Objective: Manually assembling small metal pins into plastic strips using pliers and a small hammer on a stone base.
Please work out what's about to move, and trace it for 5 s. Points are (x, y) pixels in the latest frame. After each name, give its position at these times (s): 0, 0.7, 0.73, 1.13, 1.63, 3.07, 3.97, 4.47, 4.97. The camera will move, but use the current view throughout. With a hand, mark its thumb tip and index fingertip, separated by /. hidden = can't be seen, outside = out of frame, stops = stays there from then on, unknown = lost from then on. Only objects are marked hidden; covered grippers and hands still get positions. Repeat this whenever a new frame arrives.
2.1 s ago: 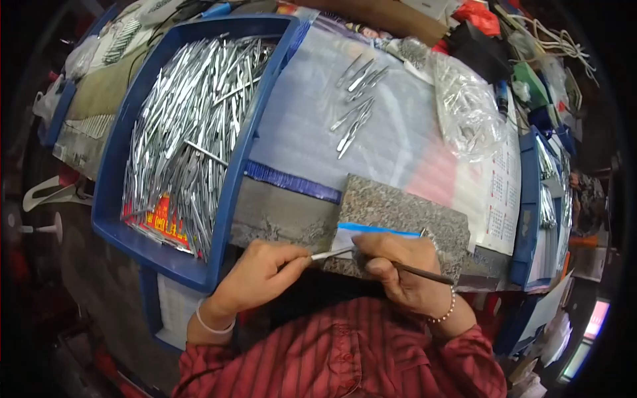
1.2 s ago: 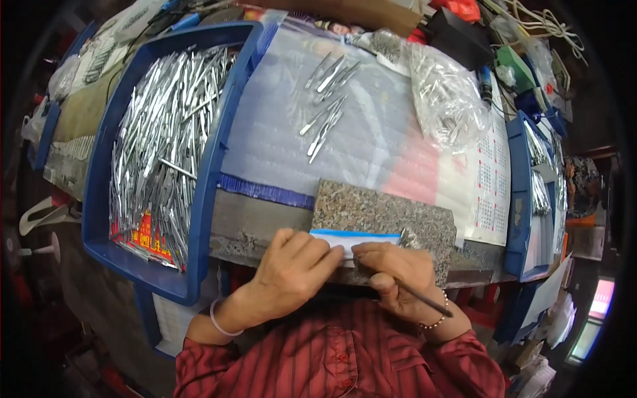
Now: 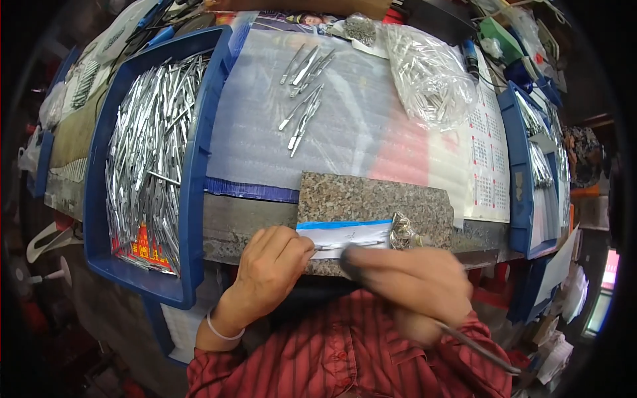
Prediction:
dark-handled screwdriver-like tool: (430, 318) (424, 265) (433, 267) (445, 272) (448, 276) (388, 321) (406, 256) (432, 259) (451, 178)
slim silver metal strip: (343, 247) (331, 238) (331, 237) (291, 274) (253, 308) hidden hidden hidden hidden
slim silver metal strip: (289, 118) hidden hidden hidden hidden (287, 130) hidden hidden (368, 342)
left hand: (305, 253)/(307, 248) (293, 248)/(293, 247) (287, 246)/(286, 247) (300, 300)/(299, 300) (231, 322)/(227, 322) (291, 155)/(290, 144) (279, 221)/(263, 220) (357, 292)/(354, 285) (353, 342)/(346, 335)
right hand: (374, 302)/(364, 266) (402, 260)/(403, 258) (409, 265)/(406, 262) (442, 281)/(399, 296) (433, 281)/(411, 288) (377, 335)/(371, 323) (403, 282)/(388, 266) (408, 286)/(402, 284) (384, 305)/(377, 292)

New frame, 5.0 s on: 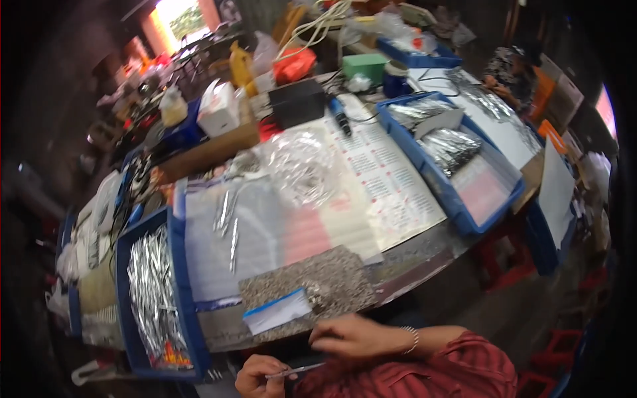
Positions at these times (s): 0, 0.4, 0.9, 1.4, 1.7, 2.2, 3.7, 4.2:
dark-handled screwdriver-like tool: (330, 236) (322, 192) (310, 179) (323, 252) (335, 322) (325, 315) (361, 331) (346, 350)
slim silver metal strip: (293, 371) (284, 372) (275, 370) (287, 352) hidden hidden (306, 348) (300, 341)
left hand: (282, 372)/(279, 369) (262, 366)/(265, 362) (259, 362)/(261, 355) (278, 346)/(279, 336) (295, 337)/(295, 330) (301, 339)/(306, 335) (286, 331)/(298, 324) (279, 327)/(291, 322)
right hand: (315, 347)/(313, 340) (320, 203)/(323, 199) (319, 188)/(321, 186) (341, 315)/(336, 302) (348, 333)/(346, 320) (309, 339)/(306, 333) (335, 337)/(323, 332) (325, 344)/(307, 337)

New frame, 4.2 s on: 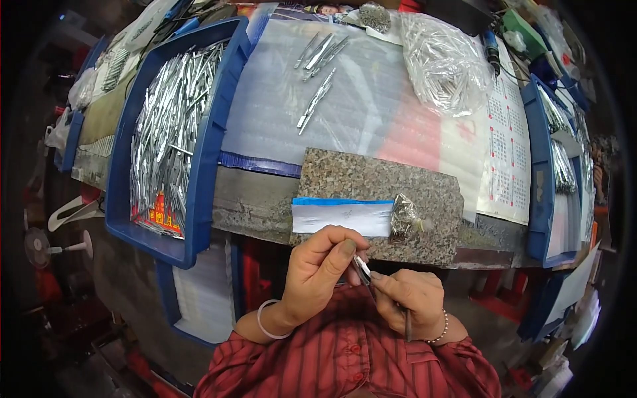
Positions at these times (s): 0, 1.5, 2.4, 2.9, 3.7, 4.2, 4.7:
dark-handled screwdriver-like tool: (407, 313) (370, 322) (378, 250) (418, 304) (409, 240) (480, 291) (460, 215)
slim silver metal strip: (364, 278) (334, 295) (310, 259) (309, 228) (302, 231) (301, 217) (337, 227)
left hand: (347, 246)/(363, 244) (321, 298)/(330, 297) (292, 269)/(298, 262) (287, 237)/(291, 241) (276, 241)/(282, 242) (279, 239)/(290, 231) (304, 231)/(314, 215)
right hand: (380, 289)/(373, 276) (364, 302)/(356, 296) (338, 256)/(338, 250) (366, 282)/(363, 235) (438, 249)/(375, 296) (486, 272)/(451, 347) (474, 201)/(441, 256)

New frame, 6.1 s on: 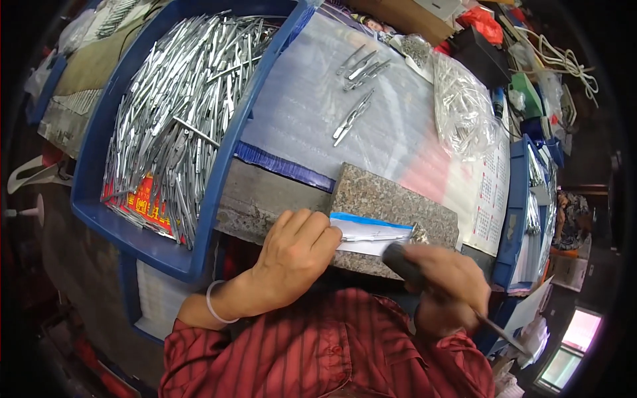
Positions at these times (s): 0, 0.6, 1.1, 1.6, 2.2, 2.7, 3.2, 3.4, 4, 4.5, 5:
dark-handled screwdriver-like tool: (456, 302) (498, 311) (472, 298) (422, 286) (398, 295) (365, 293) (363, 302) (362, 305) (361, 314) (360, 306) (452, 284)
slim silver metal strip: (360, 239) (363, 240) (356, 264) (359, 291) (338, 296) hidden hidden hidden hidden hidden hidden
slim silver metal strip: (350, 60) (350, 60) (350, 60) (350, 60) (350, 60) (350, 60) (350, 60) (350, 60) (350, 60) (337, 58) hidden
left hand: (328, 245)/(329, 242) (331, 242)/(333, 239) (313, 268)/(318, 265) (324, 295)/(331, 292) (318, 300)/(316, 294) (171, 263)/(172, 262) (176, 292)/(172, 279) (299, 387)/outside (359, 199)/(382, 173) (329, 57)/(321, 55) (384, 230)/(385, 223)
right hand: (413, 285)/(410, 266) (494, 303)/(467, 271) (467, 295)/(436, 282) (395, 290)/(394, 280) (366, 297)/(366, 290) (340, 295)/(336, 288) (327, 307)/(321, 302) (322, 325)/(310, 316) (356, 318)/(352, 306) (360, 312)/(359, 299) (424, 297)/(432, 267)

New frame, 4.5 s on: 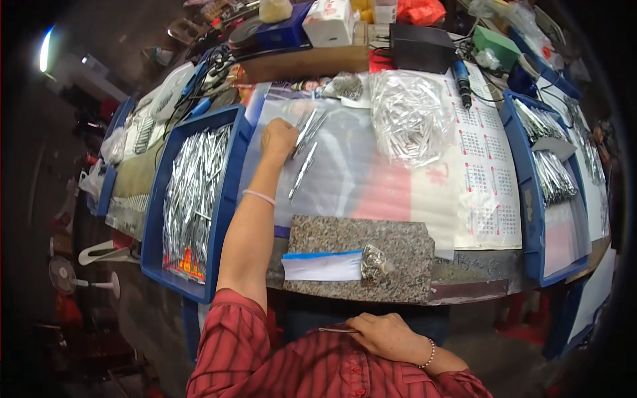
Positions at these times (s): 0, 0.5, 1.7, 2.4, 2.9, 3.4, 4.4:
dark-handled screwdriver-like tool: (353, 331) (418, 300) (383, 126) (377, 309) (381, 304) (385, 297) (378, 305)
left hand: (292, 128)/(289, 128) (310, 259)/(309, 253) (290, 308)/(296, 305) (319, 287)/(326, 281) (329, 299)/(329, 303) (334, 299)/(343, 297) (318, 296)/(328, 296)
right hand: (354, 336)/(352, 325) (381, 316)/(386, 285) (397, 142)/(394, 139) (383, 322)/(383, 309) (370, 329)/(374, 314) (353, 309)/(353, 305) (358, 322)/(353, 307)

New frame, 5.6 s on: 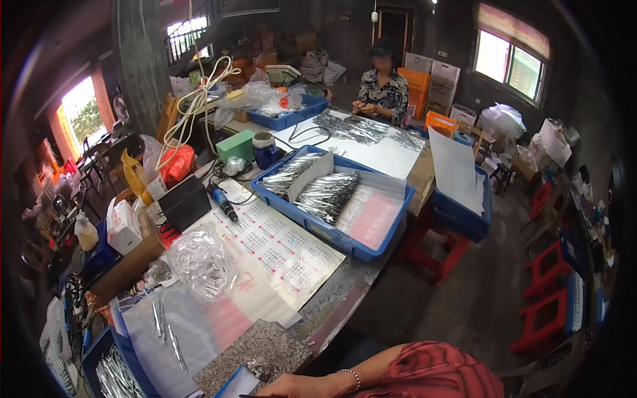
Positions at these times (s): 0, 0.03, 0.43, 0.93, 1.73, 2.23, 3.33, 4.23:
left hand: outside outside outside/(244, 395) (243, 397)/(245, 388) outside/(241, 395) (242, 397)/(246, 388) (221, 389)/(213, 376) (223, 389)/(222, 378)
right hand: outside outside outside (284, 392)/(273, 391) (280, 397)/(270, 397) (281, 392)/(272, 390) (274, 382)/(261, 380) (278, 397)/(268, 394)

